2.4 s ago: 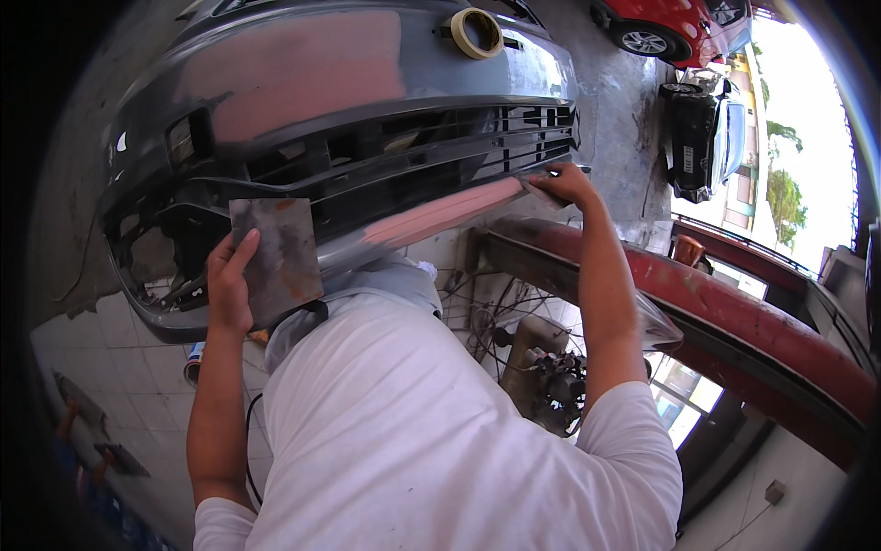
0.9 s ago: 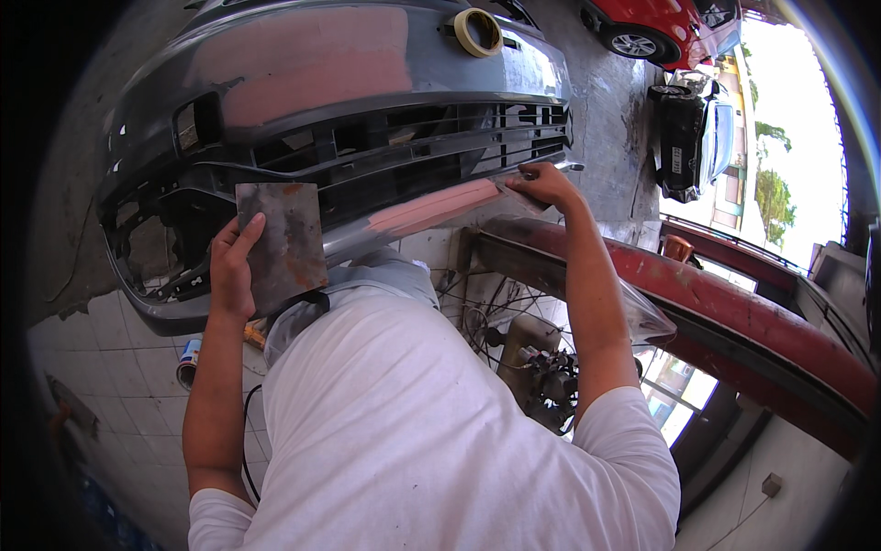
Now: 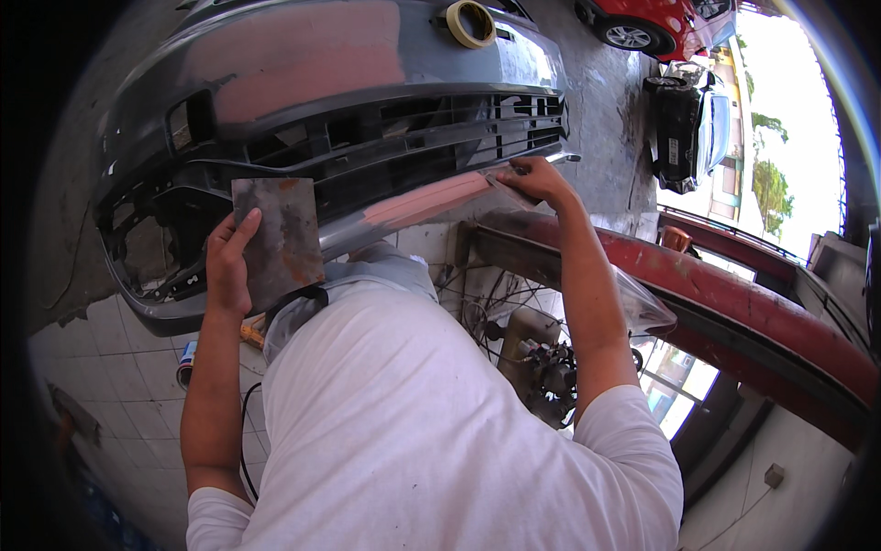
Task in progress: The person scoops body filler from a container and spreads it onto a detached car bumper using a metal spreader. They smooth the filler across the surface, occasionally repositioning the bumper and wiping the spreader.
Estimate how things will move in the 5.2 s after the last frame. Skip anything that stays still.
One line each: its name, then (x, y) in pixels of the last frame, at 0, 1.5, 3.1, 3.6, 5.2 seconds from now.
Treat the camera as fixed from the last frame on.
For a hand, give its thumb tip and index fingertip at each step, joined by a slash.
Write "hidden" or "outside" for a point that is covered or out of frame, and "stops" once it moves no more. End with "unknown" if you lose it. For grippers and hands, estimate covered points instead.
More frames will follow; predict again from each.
small metal filler spreader: (513, 187) (491, 195) (477, 205) (472, 201) (448, 209)
right hand: (496, 178)/(514, 164) (477, 186)/(496, 166) (459, 197)/(477, 171) (455, 193)/(473, 168) (428, 204)/(447, 172)

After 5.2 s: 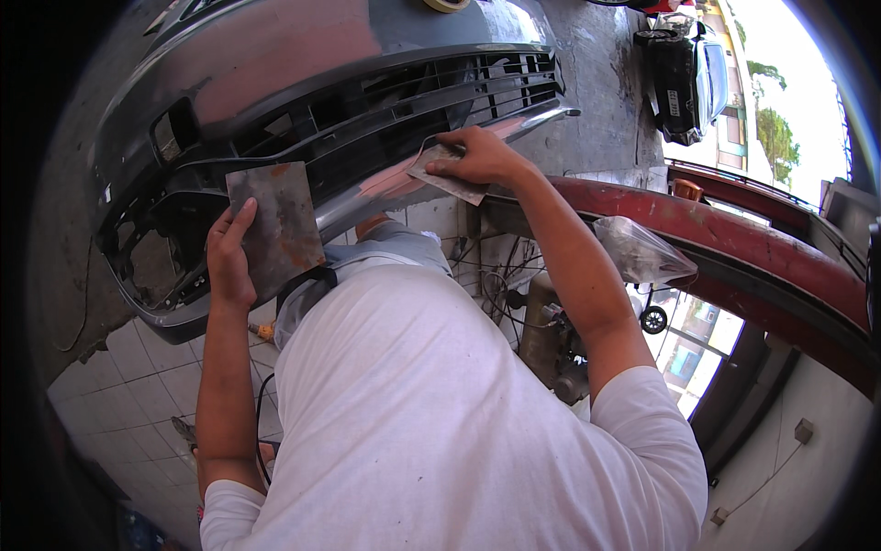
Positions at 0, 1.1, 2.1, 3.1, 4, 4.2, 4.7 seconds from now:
large rusty metal plate: (277, 227) (279, 226) (283, 223) (280, 224) (472, 227) (494, 233) (509, 253)
small metal filler spreader: (449, 174) (427, 184) (411, 193) (404, 200) (497, 296) (520, 303) (528, 312)
left hand: (249, 202)/(262, 197) (252, 200)/(264, 197) (258, 197)/(271, 196) (254, 200)/(267, 198) (482, 207)/(471, 212) (462, 145)/(455, 142) (445, 127)/(429, 116)
right hand: (427, 171)/(442, 138) (407, 179)/(426, 146) (392, 188)/(416, 154) (386, 188)/(379, 158) (478, 255)/(463, 253) (510, 269)/(503, 269) (524, 281)/(516, 285)

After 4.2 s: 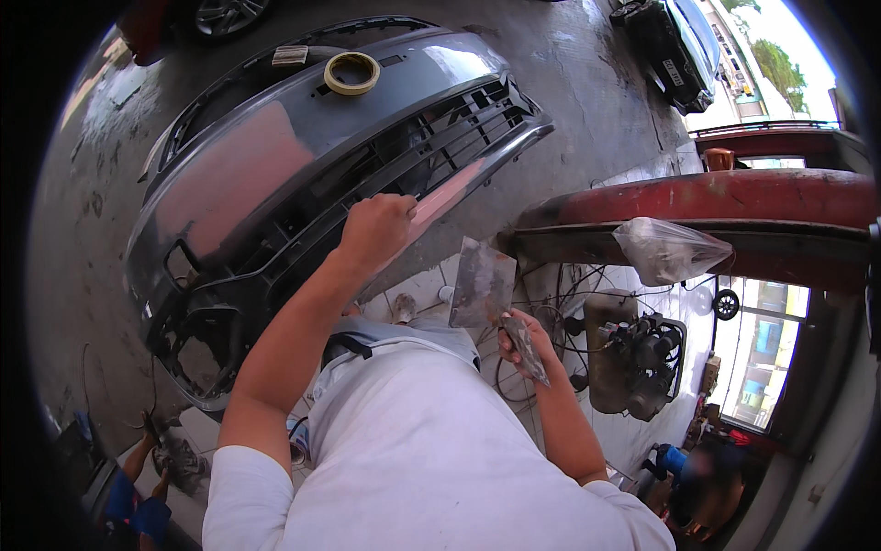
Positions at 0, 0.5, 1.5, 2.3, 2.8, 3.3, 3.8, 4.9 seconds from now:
large rusty metal plate: (483, 285) (510, 299) (512, 276) (523, 262) (512, 278) (522, 296) (501, 259) (541, 358)
small metal filler spreader: (524, 349) (543, 353) (548, 323) (556, 304) (544, 320) (557, 325) (537, 285) (544, 393)
left hand: (416, 215)/(413, 212) (410, 196)/(394, 190) (398, 198)/(389, 196) (410, 306)/(409, 294) (426, 258)/(393, 227) (559, 164)/(553, 148) (447, 215)/(444, 187) (508, 183)/(491, 151)
right hand: (508, 317)/(500, 318) (531, 323)/(525, 329) (535, 298)/(526, 301) (544, 281)/(535, 284) (533, 295)/(528, 302) (544, 311)/(537, 314) (522, 270)/(517, 274) (549, 372)/(543, 375)

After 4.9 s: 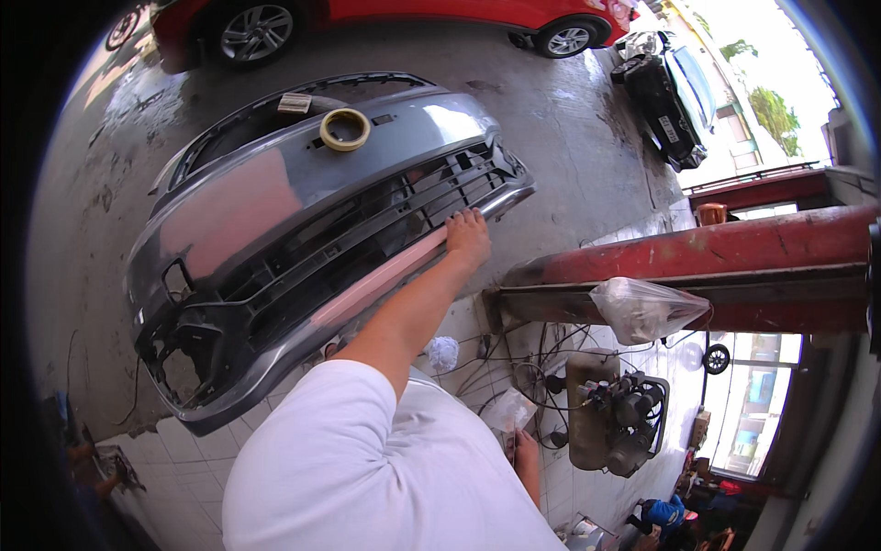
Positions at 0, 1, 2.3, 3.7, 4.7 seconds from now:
large rusty metal plate: (509, 412) (458, 321) (479, 361) (435, 223) (446, 157)
small metal filler spreader: (511, 446) (476, 351) (488, 383) (486, 285) (511, 181)
left hand: (484, 242)/(471, 210) (280, 333)/(289, 320) (395, 357)/(414, 350) (249, 199)/(217, 181) (276, 204)/(232, 220)
right hand: (516, 427)/(511, 429) (470, 334)/(466, 337) (487, 370)/(485, 369) (470, 253)/(457, 258) (489, 167)/(476, 175)

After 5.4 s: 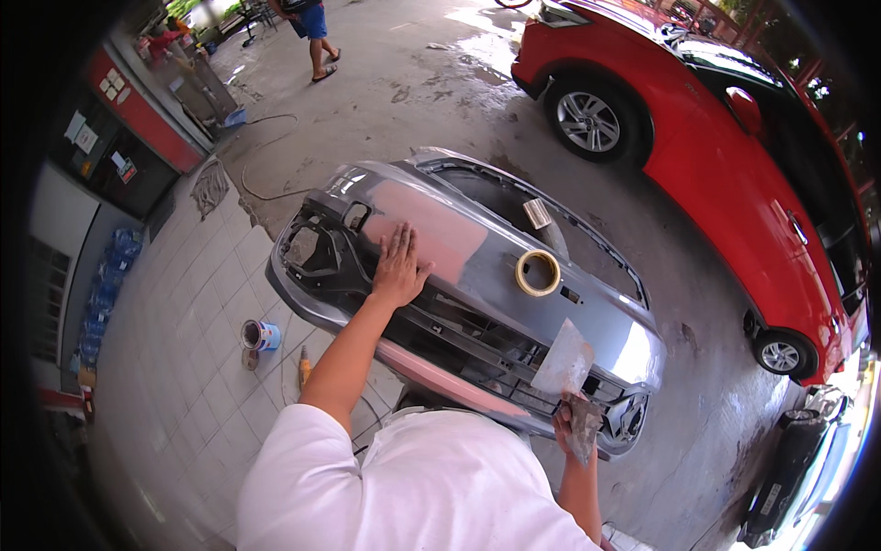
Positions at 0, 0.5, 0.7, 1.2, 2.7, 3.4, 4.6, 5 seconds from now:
large rusty metal plate: (564, 361) (573, 375) (568, 376) (572, 374) (299, 310) (333, 299) (243, 423) (250, 407)
small metal filler spreader: (584, 427) (583, 441) (579, 441) (580, 439) (494, 293) (494, 283) (306, 393) (248, 367)
left hand: (431, 265)/(411, 229) (435, 231)/(416, 198) (437, 224)/(413, 197) (453, 270)/(431, 234) (290, 321)/(297, 310) (319, 308)/(333, 297) (252, 438)/(249, 425) (255, 420)/(241, 399)
right hand: (582, 399)/(567, 393) (590, 415)/(573, 405) (584, 412)/(571, 411) (586, 412)/(573, 406) (503, 293)/(516, 290) (501, 284)/(518, 276) (296, 375)/(291, 361) (237, 360)/(236, 372)

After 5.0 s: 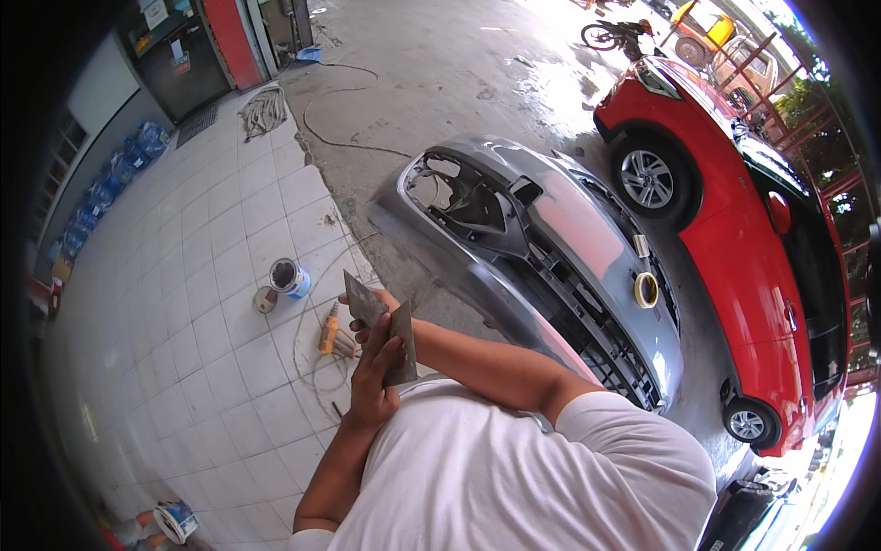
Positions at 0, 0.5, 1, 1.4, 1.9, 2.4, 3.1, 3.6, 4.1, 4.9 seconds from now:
large rusty metal plate: (399, 347) (325, 359) (338, 341) (352, 330) (349, 324) (456, 356) (450, 338) (444, 351) (460, 283) (435, 321)
small metal filler spreader: (365, 300) (312, 319) (351, 328) (368, 338) (477, 367) (492, 383) (492, 368) (476, 391) (497, 340) (480, 366)
left hand: (389, 365)/(397, 334) (332, 370)/(323, 347) (344, 354)/(351, 340) (358, 347)/(366, 336) (368, 336)/(359, 330) (461, 384)/(446, 343) (385, 338)/(383, 345) (436, 291)/(433, 299) (424, 345)/(422, 332) (379, 329)/(419, 340)
right hand: (354, 289)/(342, 302) (306, 301)/(308, 331) (340, 301)/(332, 325) (372, 308)/(361, 314) (460, 328)/(442, 320) (470, 356)/(460, 366) (475, 335)/(472, 344) (457, 350)/(458, 354) (495, 290)/(483, 310) (465, 322)/(458, 344)

